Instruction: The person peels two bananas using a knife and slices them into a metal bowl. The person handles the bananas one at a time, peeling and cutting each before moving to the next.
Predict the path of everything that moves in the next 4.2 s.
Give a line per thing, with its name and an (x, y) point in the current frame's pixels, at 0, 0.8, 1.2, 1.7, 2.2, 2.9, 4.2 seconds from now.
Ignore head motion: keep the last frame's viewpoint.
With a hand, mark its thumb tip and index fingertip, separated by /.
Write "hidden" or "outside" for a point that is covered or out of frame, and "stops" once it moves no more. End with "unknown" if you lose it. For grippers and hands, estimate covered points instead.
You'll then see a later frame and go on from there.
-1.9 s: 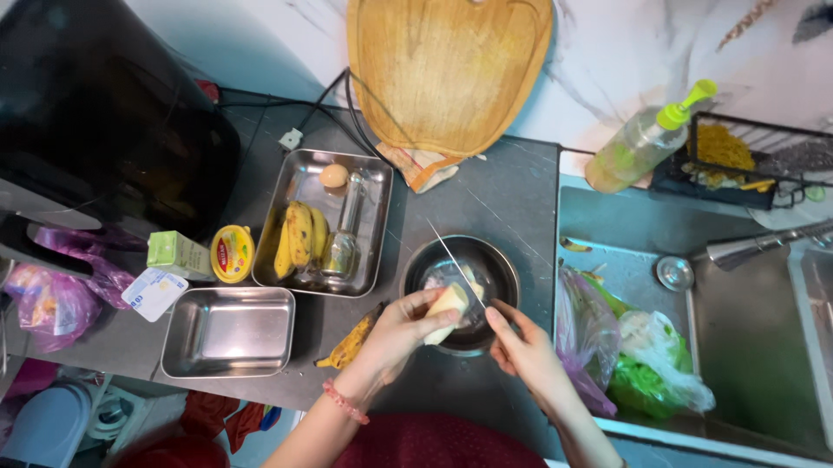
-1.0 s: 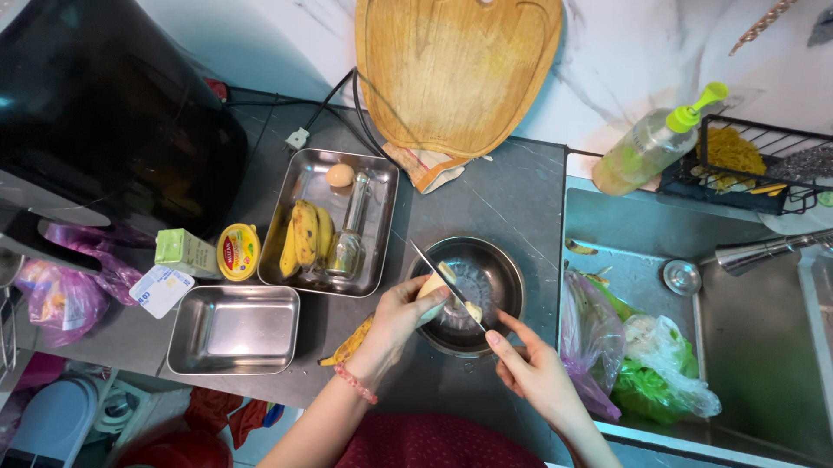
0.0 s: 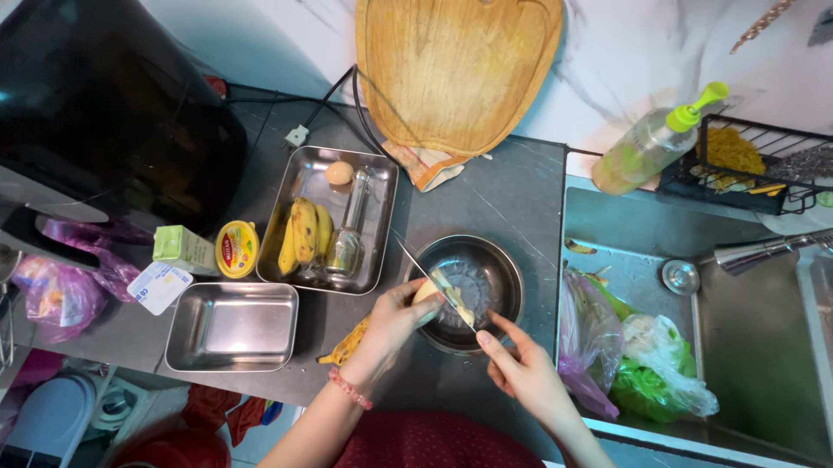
kitchen knife with wooden handle: (449, 299) (447, 297) (449, 291) (458, 289) (453, 295) (456, 299) (478, 287)
peeled banana: (428, 294) (425, 283) (431, 290) (421, 285) (431, 284) (425, 274) (427, 273)
left hand: (443, 297)/(442, 283) (440, 291)/(437, 273) (447, 295)/(444, 278) (432, 292)/(426, 269) (442, 291)/(441, 272) (431, 281)/(430, 263) (428, 270)/(427, 258)
right hand: (483, 337)/(485, 312) (482, 334)/(478, 310) (480, 325)/(479, 305) (487, 320)/(481, 302) (481, 326)/(484, 302) (486, 332)/(481, 311) (498, 321)/(485, 311)

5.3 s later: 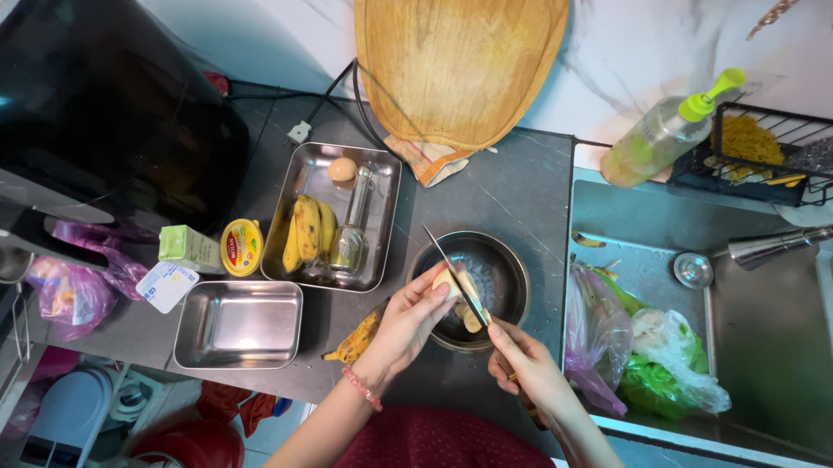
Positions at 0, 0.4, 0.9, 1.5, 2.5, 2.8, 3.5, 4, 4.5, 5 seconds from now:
kitchen knife with wooden handle: (472, 303) (469, 305) (467, 301) (473, 301) (469, 305) (464, 304) (464, 298) (465, 286) (493, 302) (490, 284)
left hand: (444, 289)/(450, 262) (439, 278)/(441, 261) (445, 286)/(449, 260) (435, 283)/(444, 263) (429, 269)/(434, 259) (430, 269)/(433, 258) (439, 276)/(444, 264) (442, 274)/(440, 252) (487, 307)/(474, 259) (483, 296)/(477, 266)
right hand: (489, 327)/(473, 317) (492, 327)/(472, 331) (483, 326)/(469, 318) (491, 314)/(472, 340) (485, 319)/(487, 349) (481, 325)/(468, 336) (480, 320)/(466, 314) (486, 313)/(490, 297) (492, 333)/(529, 280) (499, 323)/(536, 274)

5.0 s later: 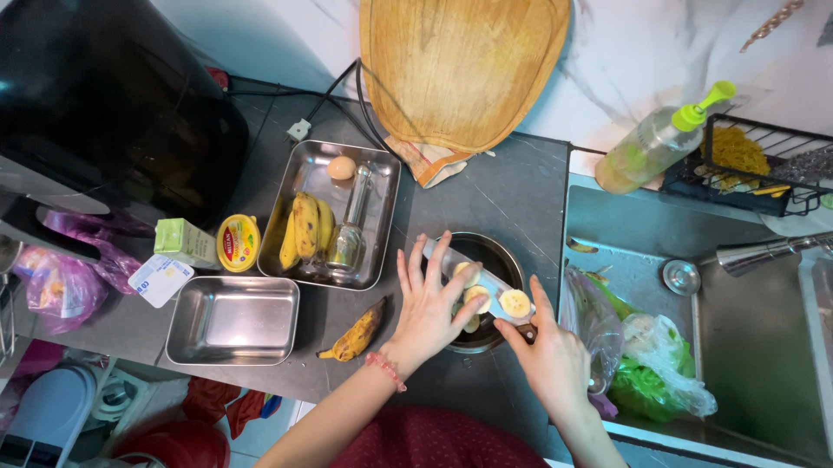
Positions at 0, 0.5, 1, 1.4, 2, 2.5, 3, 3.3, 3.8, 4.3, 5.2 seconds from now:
kitchen knife with wooden handle: (489, 286) (487, 276) (478, 278) (491, 266) (537, 266) (494, 280) (438, 284) (406, 286) (378, 278) (403, 313) (579, 349)
ripe brown-spotted banana: (355, 334) (355, 334) (355, 334) (355, 334) (355, 334) (355, 334) (355, 334) (355, 334) (355, 334) (346, 346) (526, 340)
left hand: (484, 297)/(478, 267) (485, 314)/(490, 274) (476, 325)/(514, 287) (460, 335)/(500, 293) (425, 325)/(429, 276) (390, 343)/(398, 330) (301, 341)/(299, 307) (258, 333)/(251, 298) (352, 328)/(335, 316) (327, 354)/(357, 341) (516, 370)/(521, 329)
right hand: (498, 325)/(535, 276) (499, 314)/(538, 268) (491, 319)/(526, 267) (502, 315)/(548, 260) (541, 316)/(592, 264) (492, 323)/(515, 290) (435, 321)/(433, 315) (403, 320)/(402, 322) (368, 321)/(395, 300) (413, 351)/(402, 329) (582, 387)/(566, 325)

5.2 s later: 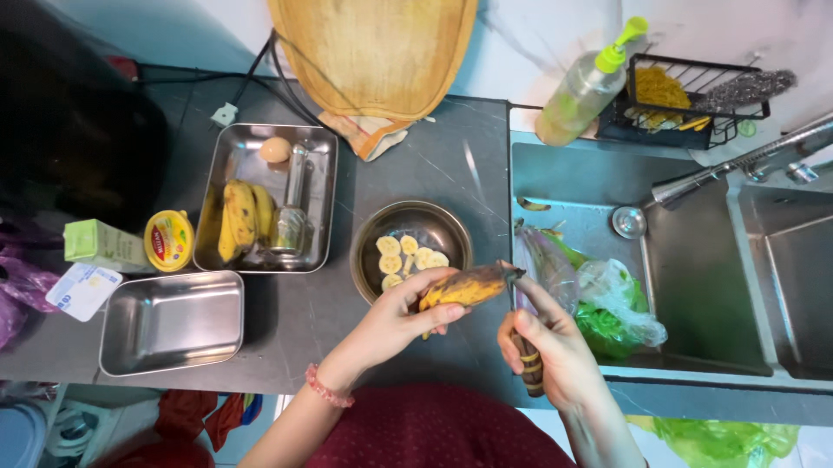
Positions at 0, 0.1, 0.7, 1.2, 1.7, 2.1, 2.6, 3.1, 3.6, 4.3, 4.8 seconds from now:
kitchen knife with wooden handle: (513, 286) (523, 264) (557, 214) (622, 180) (546, 169) (513, 193) (549, 177) (559, 154) (552, 149) (527, 147) (476, 220)
ripe brown-spotted banana: (465, 287) (475, 292) (499, 236) (403, 195) (456, 205) (502, 205) (488, 210) (419, 188) (433, 204) (465, 230) (468, 238)
left hand: (456, 317)/(461, 279) (472, 316)/(473, 269) (503, 246)/(501, 209) (425, 206)/(406, 166) (461, 217)/(441, 186) (518, 220)/(492, 181) (502, 226)/(478, 193) (429, 200)/(399, 172) (440, 215)/(415, 184) (478, 235)/(459, 199) (491, 253)/(473, 213)
right hand: (516, 321)/(502, 267) (531, 301)/(509, 264) (584, 241)/(523, 232) (632, 195)/(585, 198) (556, 186)/(546, 182) (530, 226)/(524, 198) (553, 204)/(537, 201) (574, 169)/(597, 159) (561, 160)/(583, 149) (551, 195)/(562, 162) (524, 262)/(518, 204)

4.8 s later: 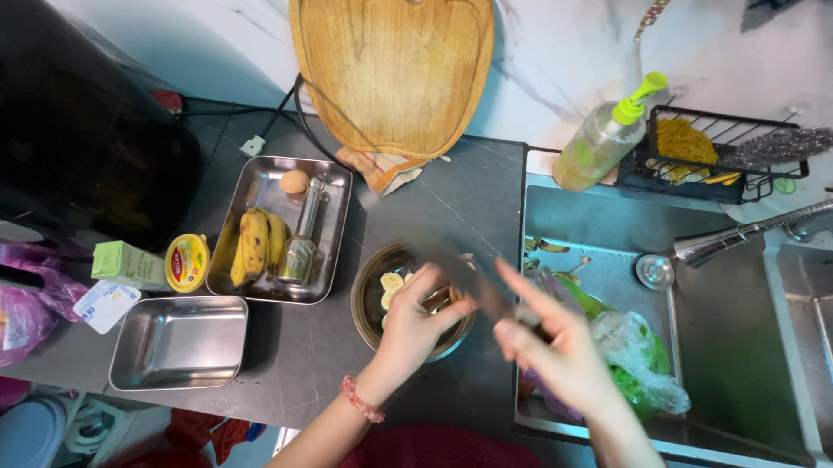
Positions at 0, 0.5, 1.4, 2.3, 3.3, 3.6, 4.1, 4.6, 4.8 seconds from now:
kitchen knife with wooden handle: (462, 273) (445, 272) (567, 226) (583, 218) (430, 290) (438, 279) (527, 292) (441, 266) (525, 290)
ripe brown-spotted banana: (457, 289) (468, 278) (415, 251) (356, 229) (488, 280) (484, 274) (460, 278) (478, 272) (463, 277)
left hand: (478, 306)/(463, 264) (471, 304)/(473, 270) (412, 265)/(406, 223) (337, 240)/(353, 221) (483, 302)/(484, 262) (487, 300)/(476, 259) (479, 301)/(455, 261) (472, 299)/(463, 263) (488, 303)/(461, 260)
right hand: (507, 321)/(507, 260) (487, 332)/(487, 269) (580, 261)/(571, 295) (601, 264)/(569, 267) (477, 362)/(497, 281) (481, 355)/(498, 285) (535, 327)/(521, 271) (480, 343)/(482, 280) (518, 326)/(506, 269)

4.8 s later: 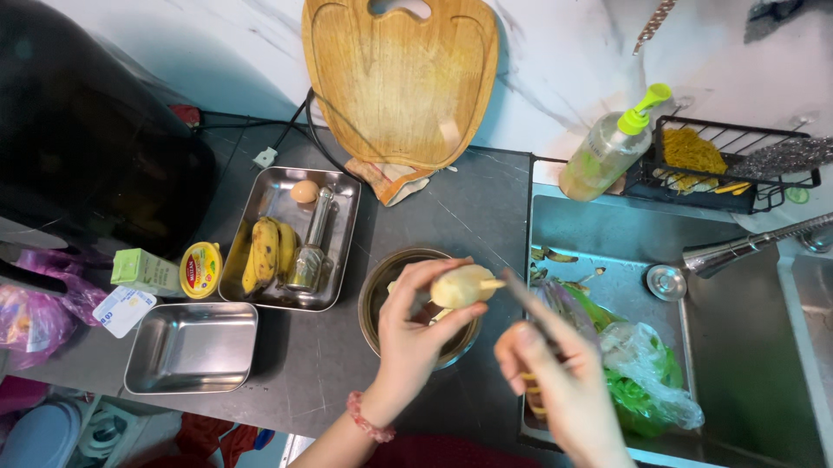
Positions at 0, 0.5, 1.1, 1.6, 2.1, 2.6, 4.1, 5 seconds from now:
kitchen knife with wooden handle: (523, 299) (589, 239) (521, 259) (528, 254) (509, 283) (536, 266) (566, 211) (460, 282)
ripe brown-spotted banana: (462, 286) (424, 268) (442, 268) (463, 301) (463, 334) (461, 336) (435, 320) (442, 314)
left hand: (486, 312)/(459, 269) (421, 282)/(408, 244) (435, 285)/(422, 252) (427, 266)/(454, 253) (473, 300)/(495, 297) (454, 318)/(500, 279) (443, 320)/(436, 310) (448, 319)/(447, 281)
right hand: (516, 335)/(505, 278) (593, 299)/(565, 301) (541, 307)/(482, 300) (558, 324)/(519, 361) (547, 342)/(506, 377) (564, 325)/(516, 323) (573, 248)/(596, 209) (479, 341)/(469, 296)

